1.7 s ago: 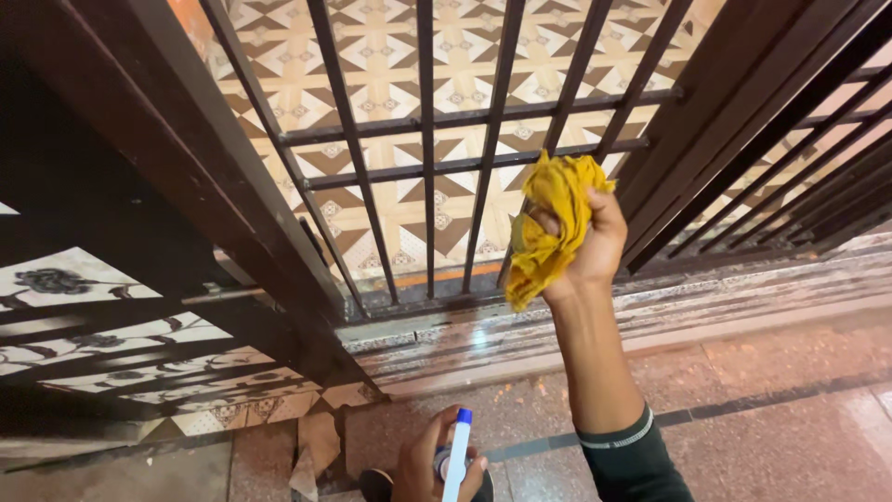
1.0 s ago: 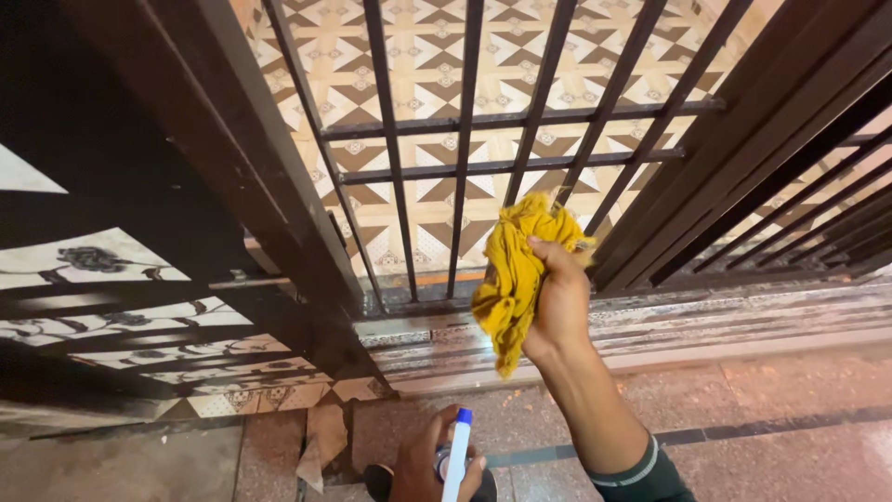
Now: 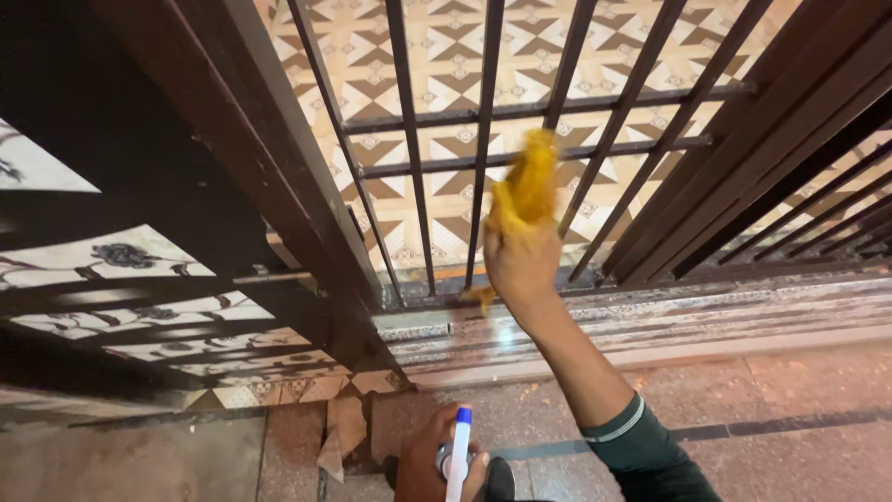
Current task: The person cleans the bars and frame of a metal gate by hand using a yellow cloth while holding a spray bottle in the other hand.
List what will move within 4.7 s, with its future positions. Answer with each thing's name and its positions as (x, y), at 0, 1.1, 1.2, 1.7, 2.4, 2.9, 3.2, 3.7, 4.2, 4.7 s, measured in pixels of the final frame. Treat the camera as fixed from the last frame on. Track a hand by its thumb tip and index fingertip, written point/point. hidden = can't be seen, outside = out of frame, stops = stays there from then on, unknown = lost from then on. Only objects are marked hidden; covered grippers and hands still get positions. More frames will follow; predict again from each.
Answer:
yellow cloth: (524, 192) (554, 240) (570, 256) (445, 231) (396, 246) (493, 243) (544, 249) (627, 242) (799, 212) (727, 210)
white spray bottle with blue nozzle: (457, 456) (453, 453) (464, 453) (371, 408) (346, 400) (361, 406) (389, 410) (488, 435) (556, 428) (597, 373)
left hand: (480, 457)/(463, 408) (473, 461)/(456, 414) (480, 467)/(469, 419) (389, 421)/(385, 371) (357, 416)/(369, 369) (375, 422)/(380, 375) (407, 421)/(411, 376) (506, 448)/(510, 403) (569, 449)/(574, 403) (607, 392)/(615, 351)
right hand: (490, 229)/(490, 204) (535, 247)/(525, 253) (517, 264)/(511, 277) (428, 257)/(431, 242) (383, 266)/(392, 251) (465, 235)/(475, 227) (526, 232)/(522, 229) (593, 253)/(611, 230) (724, 232)/(741, 223) (678, 211)/(710, 187)

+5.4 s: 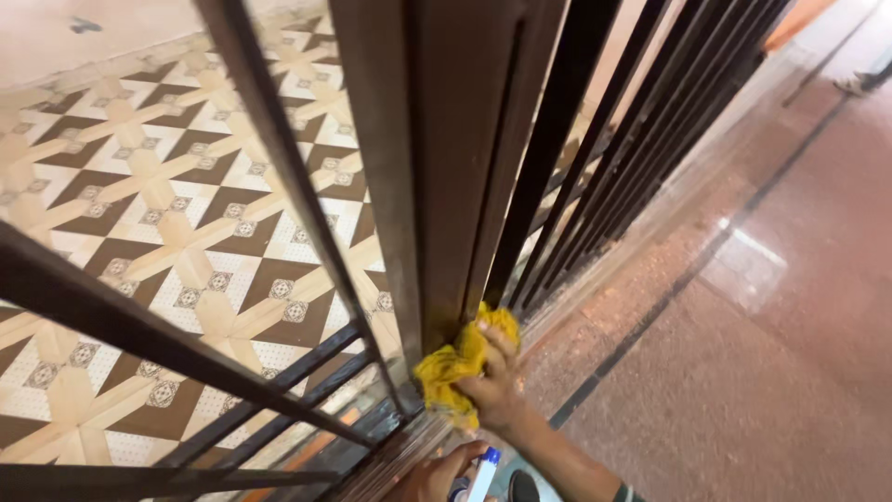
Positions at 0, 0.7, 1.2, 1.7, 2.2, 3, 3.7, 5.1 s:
yellow cloth: (463, 363) (478, 318) (461, 317) (505, 280) (551, 268) (521, 238) (546, 236) (492, 288)
white spray bottle with blue nozzle: (481, 480) (505, 485) (466, 495) outside outside outside (446, 469) (439, 441)
left hand: (490, 500)/(484, 446) (521, 496)/(496, 447) (487, 477)/(450, 435) (489, 492)/(456, 448) (506, 500)/(473, 453) (515, 495)/(487, 451) (468, 461)/(447, 418) (463, 427)/(437, 390)
right hand: (438, 388)/(447, 372) (470, 317)/(483, 290) (427, 321)/(455, 292) (457, 299)/(479, 263) (517, 262)/(515, 244) (484, 223)/(482, 209) (512, 219)/(521, 201) (469, 303)/(469, 277)

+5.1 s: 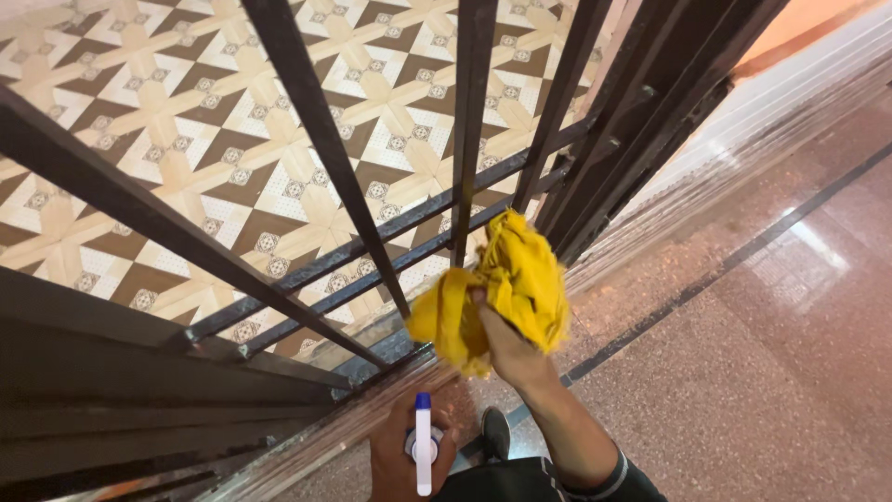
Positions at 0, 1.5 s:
yellow cloth: (502, 293) (549, 240)
right hand: (473, 307)/(478, 276) (534, 238)/(540, 221)

